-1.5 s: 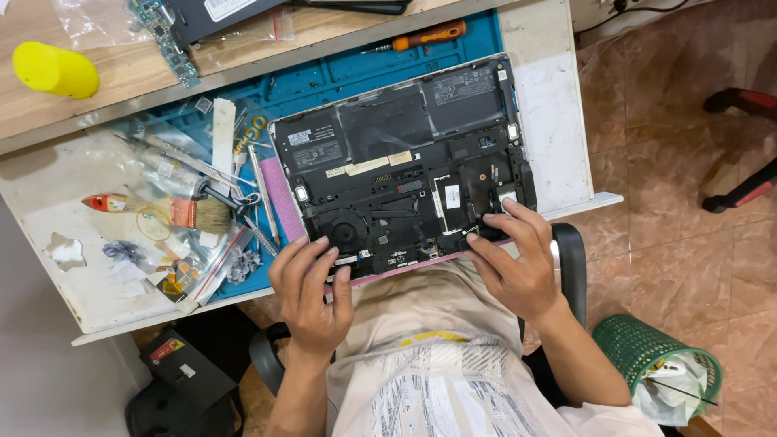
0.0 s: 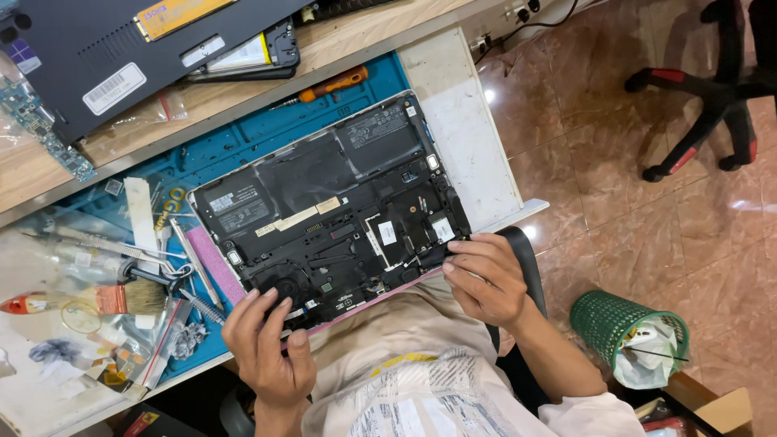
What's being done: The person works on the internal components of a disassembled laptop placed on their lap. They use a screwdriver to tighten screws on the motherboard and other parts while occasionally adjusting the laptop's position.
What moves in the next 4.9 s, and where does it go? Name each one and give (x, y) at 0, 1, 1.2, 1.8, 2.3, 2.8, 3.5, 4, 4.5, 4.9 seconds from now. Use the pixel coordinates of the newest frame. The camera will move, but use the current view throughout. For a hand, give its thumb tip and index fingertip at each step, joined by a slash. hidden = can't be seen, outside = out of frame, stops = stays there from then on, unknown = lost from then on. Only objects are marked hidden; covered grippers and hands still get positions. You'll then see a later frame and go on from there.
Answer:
left hand: (300, 334)/(290, 302) (428, 267)/(426, 255) (428, 269)/(426, 256) (399, 220)/(392, 222) (395, 215)/(391, 217) (396, 218)/(392, 220) (397, 217)/(395, 218) stops
right hand: (450, 270)/(444, 270) (449, 224)/(450, 227) (451, 222)/(451, 226) (459, 227)/(451, 219) (414, 299)/(414, 240) (440, 306)/(432, 244) (475, 282)/(473, 232) (472, 242)/(468, 225) (477, 247)/(477, 242) (477, 246)/(482, 244)

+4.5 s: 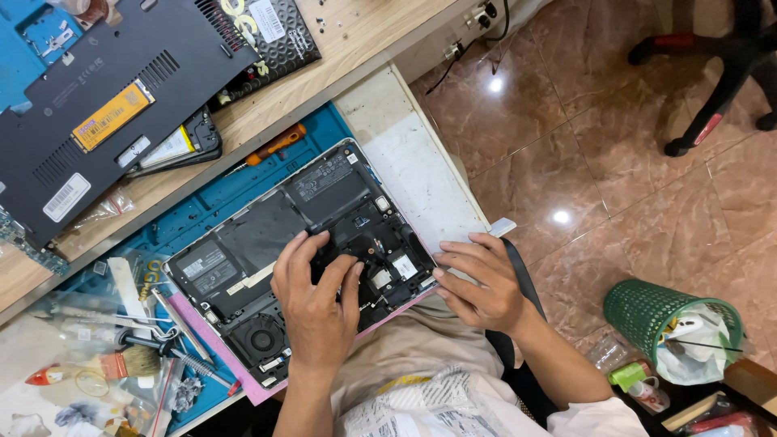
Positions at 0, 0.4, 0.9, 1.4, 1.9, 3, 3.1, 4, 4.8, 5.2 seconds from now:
silver precision screwdriver with red cap: (203, 368) (203, 368) (203, 368) (203, 368) (203, 368) (203, 368) (203, 368) (197, 387) (424, 337) (468, 274)
left hand: (354, 262)/(353, 261) (355, 262)/(354, 260) (355, 264)/(355, 260) (354, 264)/(354, 260) (360, 268)/(355, 263) (217, 419)/(222, 410) (195, 427)/(200, 421) (220, 407)/(230, 429) (289, 379)/(288, 377) (159, 349)/(166, 319)
right hand: (438, 283)/(438, 278) (440, 280)/(447, 277) (438, 282)/(447, 281) (439, 281)/(448, 281) (432, 287)/(443, 277) (437, 290)/(444, 281) (436, 293)/(443, 284) (457, 283)/(457, 263) (418, 321)/(411, 316) (453, 272)/(460, 254)

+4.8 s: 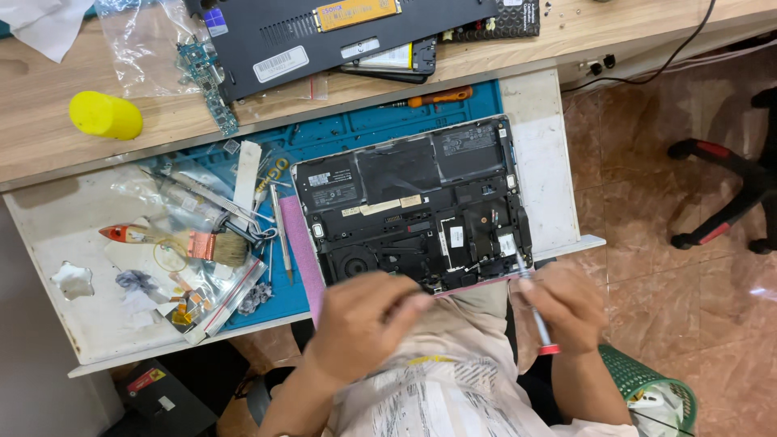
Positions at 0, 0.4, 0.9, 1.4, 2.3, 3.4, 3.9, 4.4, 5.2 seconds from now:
silver precision screwdriver with red cap: (534, 306) (582, 265) (578, 241) (583, 236) (567, 204) (548, 191) (546, 190) (551, 188) (544, 189)
left hand: (431, 298)/(419, 299) (274, 241)/(299, 214) (300, 232)/(315, 218) (300, 232)/(325, 219) (301, 234)/(325, 218) (302, 234)/(324, 219) (305, 233)/(326, 218) (306, 233)/(326, 218) (286, 243)/(284, 187)
right hand: (527, 292)/(525, 285) (568, 260)/(576, 247) (577, 240)/(573, 227) (579, 235)/(576, 223) (555, 204)/(567, 194) (549, 197)/(565, 169) (539, 196)/(561, 164) (546, 193)/(567, 162) (534, 193)/(576, 152)

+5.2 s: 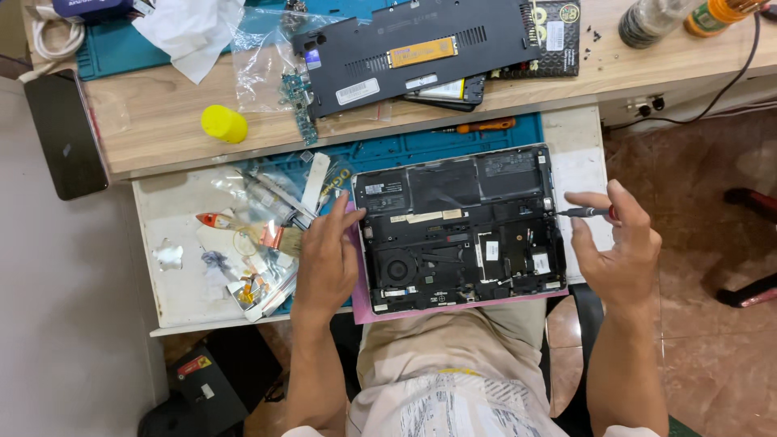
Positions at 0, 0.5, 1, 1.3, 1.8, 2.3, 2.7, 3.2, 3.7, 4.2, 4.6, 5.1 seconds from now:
silver precision screwdriver with red cap: (580, 212) (578, 213) (593, 213) (608, 214) (629, 217) (615, 219) (623, 222) stops
opened laptop with exposed internals: (459, 228) (459, 228) (459, 228) (459, 228) (459, 228) (459, 228) (459, 228) (459, 228) (460, 231) (461, 222) (452, 229) (442, 230)
left hand: (342, 241)/(347, 192) (450, 246)/(466, 217) (536, 218)/(550, 203) (541, 215)/(552, 203) (546, 221)/(555, 206) (552, 204)/(563, 204) (536, 189)/(559, 181) (565, 181)/(561, 176) (556, 188)/(563, 179) (544, 168)/(562, 134) (550, 180)/(561, 178) (539, 182)/(549, 184)
right hand: (571, 217)/(611, 179) (565, 215)/(596, 179) (588, 217)/(626, 181) (596, 221)/(656, 183) (615, 222)/(696, 190) (605, 225)/(666, 195) (613, 225)/(684, 199) (622, 229)/(696, 206) stops

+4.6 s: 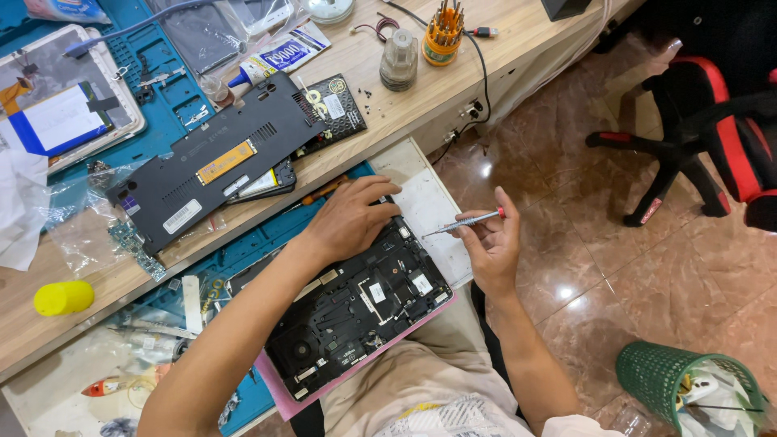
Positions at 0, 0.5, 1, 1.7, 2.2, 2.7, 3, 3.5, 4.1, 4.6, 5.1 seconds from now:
left hand: (390, 216)/(399, 210) (390, 218)/(398, 216) (384, 210)/(398, 216) (383, 208)/(396, 215) (385, 209)/(402, 212) (347, 326)/(345, 297) (369, 360)/(354, 341) (363, 355)/(346, 344) (361, 353)/(347, 342) (368, 328)/(354, 311) (407, 245)/(399, 213)
right hand: (463, 228)/(505, 189) (460, 228)/(501, 188) (460, 228)/(500, 187) (458, 230)/(498, 189) (458, 231)/(497, 190) (462, 230)/(498, 194) (460, 228)/(497, 194) (461, 227)/(497, 193) (461, 229)/(498, 194) (460, 227)/(493, 196) (451, 233)/(485, 196)

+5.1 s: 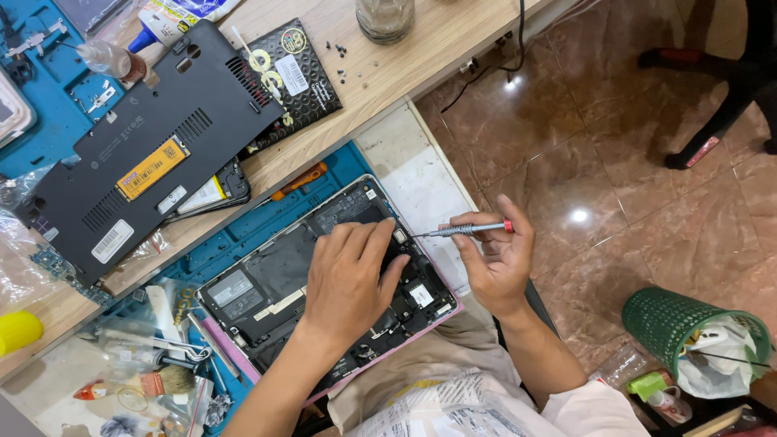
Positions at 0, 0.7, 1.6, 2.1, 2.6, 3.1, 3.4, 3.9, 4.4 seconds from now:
left hand: (403, 258)/(391, 222) (398, 250)/(386, 217) (386, 252)/(384, 217) (389, 254)/(386, 214) (386, 251)/(381, 214) (383, 252)/(382, 209) (368, 255)/(376, 208) (359, 252)/(389, 235) (353, 252)/(387, 239)
right hand: (459, 238)/(508, 195) (457, 220)/(484, 192) (461, 214)/(485, 192) stops

